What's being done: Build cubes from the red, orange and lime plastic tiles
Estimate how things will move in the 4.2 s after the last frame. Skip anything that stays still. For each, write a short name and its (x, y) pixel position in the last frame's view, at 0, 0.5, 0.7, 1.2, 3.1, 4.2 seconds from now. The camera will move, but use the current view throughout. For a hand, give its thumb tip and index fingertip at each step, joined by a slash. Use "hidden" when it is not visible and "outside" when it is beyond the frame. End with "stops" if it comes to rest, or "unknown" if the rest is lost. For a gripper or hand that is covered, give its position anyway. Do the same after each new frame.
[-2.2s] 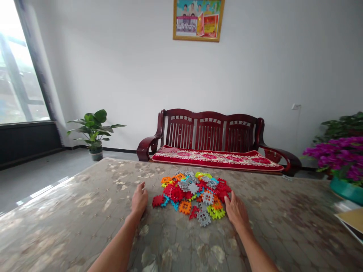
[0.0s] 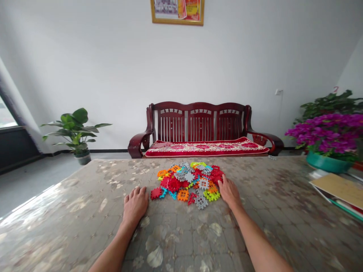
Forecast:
red plastic tile: hidden hidden hidden hidden (177, 159) (185, 162)
left hand: (147, 193)/(146, 189) (147, 192)/(149, 183) (164, 187)/(166, 178) (176, 191)/(172, 180) (175, 159)/(175, 159) (170, 172)/(169, 167)

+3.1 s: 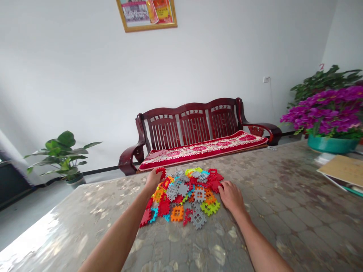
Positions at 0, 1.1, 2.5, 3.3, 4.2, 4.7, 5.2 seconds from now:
red plastic tile: (161, 173) (173, 174) stops
left hand: (165, 170)/(165, 171) (161, 187)/(160, 181) (156, 195)/(154, 191) (152, 182)/(151, 182) (157, 191)/(157, 184) (150, 222)/(152, 211) (158, 192)/(155, 184)

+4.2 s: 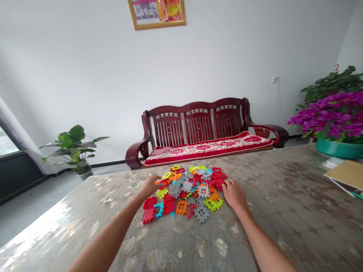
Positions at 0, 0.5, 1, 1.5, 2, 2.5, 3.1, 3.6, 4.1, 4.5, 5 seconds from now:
pile of colourful plastic tiles: (188, 192) (188, 192) (188, 192) (192, 190) (188, 192) (185, 192) (182, 191) (182, 194) (185, 193) (183, 192) (176, 192)
left hand: (162, 185)/(162, 179) (155, 213)/(157, 204) (163, 187)/(160, 179) (183, 198)/(185, 183) (162, 191)/(165, 184) (168, 225)/(161, 197) (176, 209)/(180, 194) (162, 197)/(162, 187) (160, 193)/(152, 187) (162, 194)/(155, 187) (168, 200)/(157, 186)
right hand: (224, 184)/(224, 183) (224, 184)/(224, 183) (224, 184)/(224, 183) (224, 184)/(224, 183) (225, 184)/(224, 183) (206, 191)/(207, 176) (202, 182)/(198, 177) (187, 169)/(186, 168) (193, 168)/(194, 167) (188, 164)/(190, 167) (168, 170)/(169, 168)

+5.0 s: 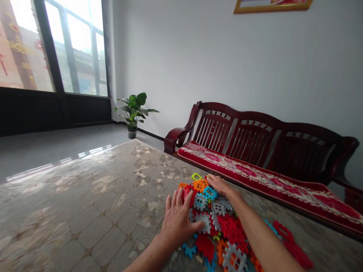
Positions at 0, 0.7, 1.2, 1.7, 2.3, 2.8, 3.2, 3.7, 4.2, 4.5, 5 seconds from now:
pile of colourful plastic tiles: (216, 223) (210, 229) (212, 236) (233, 255) (231, 245) (226, 246) (224, 244) (222, 242) (214, 238) (210, 234) (208, 230)
left hand: (200, 224)/(191, 192) (190, 214)/(187, 188) (193, 213)/(196, 184) (218, 250)/(231, 223) outside/(231, 255) outside/(229, 245) outside/(226, 242) (204, 240)/(220, 224) (175, 205)/(186, 195) (179, 208)/(181, 193) (196, 245)/(189, 202)
right hand: (207, 178)/(207, 175) (189, 188)/(187, 182) (192, 186)/(187, 183) (234, 206)/(227, 207) (263, 217)/(262, 216) (233, 208)/(230, 209) (224, 213)/(226, 215) (220, 214)/(218, 213) (226, 197)/(219, 192) unknown

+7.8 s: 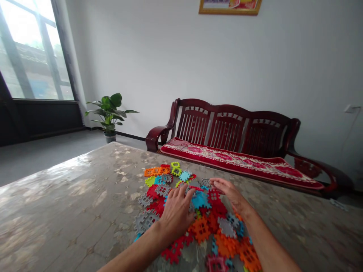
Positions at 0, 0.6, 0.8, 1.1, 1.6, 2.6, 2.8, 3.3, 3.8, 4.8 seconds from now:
pile of colourful plastic tiles: (196, 214) (195, 217) (195, 218) (188, 214) (181, 205) (186, 207) stops
lime window tile: hidden outside outside outside outside (236, 250) (230, 230) (217, 200) (210, 198) (206, 195)
left hand: (189, 213)/(196, 191) outside/(236, 253) outside/(237, 245) (231, 258)/(230, 250) (217, 211)/(215, 207) (236, 257)/(229, 249) (230, 235)/(225, 233) (210, 189)/(210, 190) (213, 204)/(212, 192) (196, 191)/(204, 191)
right hand: (215, 182)/(210, 181) (247, 220)/(242, 210) (236, 217)/(232, 206) (234, 209)/(231, 204) (252, 206)/(248, 202) (252, 212)/(247, 207) stops

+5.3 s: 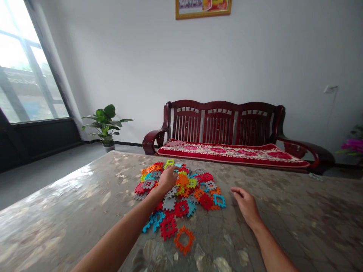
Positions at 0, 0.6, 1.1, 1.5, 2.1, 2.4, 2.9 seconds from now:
solid orange tile: (183, 180) (189, 185) (187, 179) (186, 185) stops
left hand: (175, 174)/(180, 170) (186, 198)/(190, 184) (187, 180)/(188, 177) (163, 169)/(161, 162) (163, 171)/(160, 165) (162, 169)/(155, 166) (162, 166)/(162, 164)

